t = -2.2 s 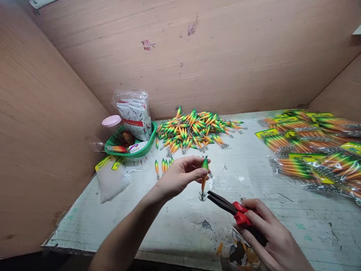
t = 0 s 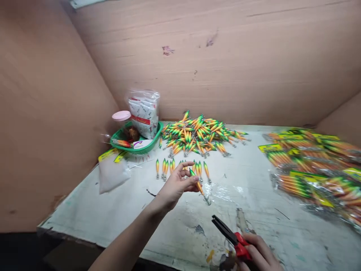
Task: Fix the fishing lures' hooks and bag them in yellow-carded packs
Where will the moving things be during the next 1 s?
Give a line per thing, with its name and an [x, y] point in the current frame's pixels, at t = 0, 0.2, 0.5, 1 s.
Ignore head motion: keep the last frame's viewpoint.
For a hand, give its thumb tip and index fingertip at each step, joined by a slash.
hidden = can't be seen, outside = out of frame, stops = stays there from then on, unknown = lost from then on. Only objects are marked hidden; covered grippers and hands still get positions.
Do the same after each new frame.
green and orange fishing lure: [197, 182] [215, 183] [220, 187] [220, 189]
left hand: [200, 177]/[194, 168] [214, 176]/[203, 176] [219, 185]/[209, 186] [216, 186]/[210, 188]

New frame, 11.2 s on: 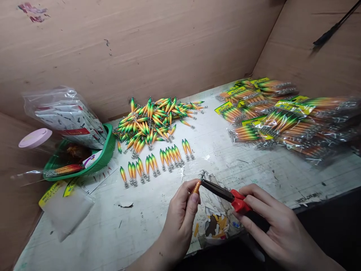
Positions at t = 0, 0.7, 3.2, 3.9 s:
red-handled pliers: [235, 199] [237, 202] [218, 205] [240, 197]
green and orange fishing lure: [196, 190] [198, 191] [196, 140] [196, 140]
green and orange fishing lure: hidden hidden [203, 155] [199, 171]
left hand: [197, 194]/[203, 183] [196, 199]/[206, 182] [205, 147]/[207, 147] [206, 174]/[208, 167]
right hand: [240, 211]/[237, 213] [243, 215]/[238, 216] [229, 212]/[223, 209] [239, 207]/[236, 206]

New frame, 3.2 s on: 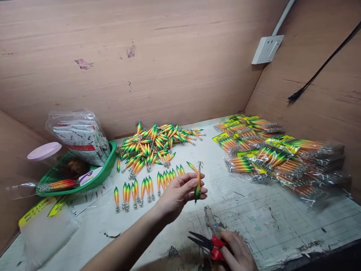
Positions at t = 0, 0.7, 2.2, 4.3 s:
red-handled pliers: [213, 245] [233, 236] [234, 238] [257, 227]
green and orange fishing lure: [198, 185] [193, 203] [200, 212] [186, 162]
left hand: [200, 178]/[203, 178] [199, 208]/[201, 199] [203, 212]/[205, 212] [184, 157]/[186, 154]
right hand: [224, 256]/[218, 252] [232, 249]/[229, 247] [235, 249]/[238, 261] [253, 234]/[254, 231]

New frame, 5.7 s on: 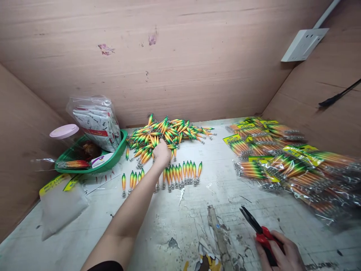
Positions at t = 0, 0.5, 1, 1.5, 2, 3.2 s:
green and orange fishing lure: hidden [162, 144] [186, 163] [204, 168] [201, 170] [201, 170]
green and orange fishing lure: [175, 153] [175, 153] [175, 153] [175, 153] [175, 153] [190, 154]
left hand: [169, 147]/[164, 145] [169, 143]/[167, 146] [188, 164]/[191, 154] [207, 166]/[207, 156] [198, 160]/[192, 155] [192, 152]/[195, 156]

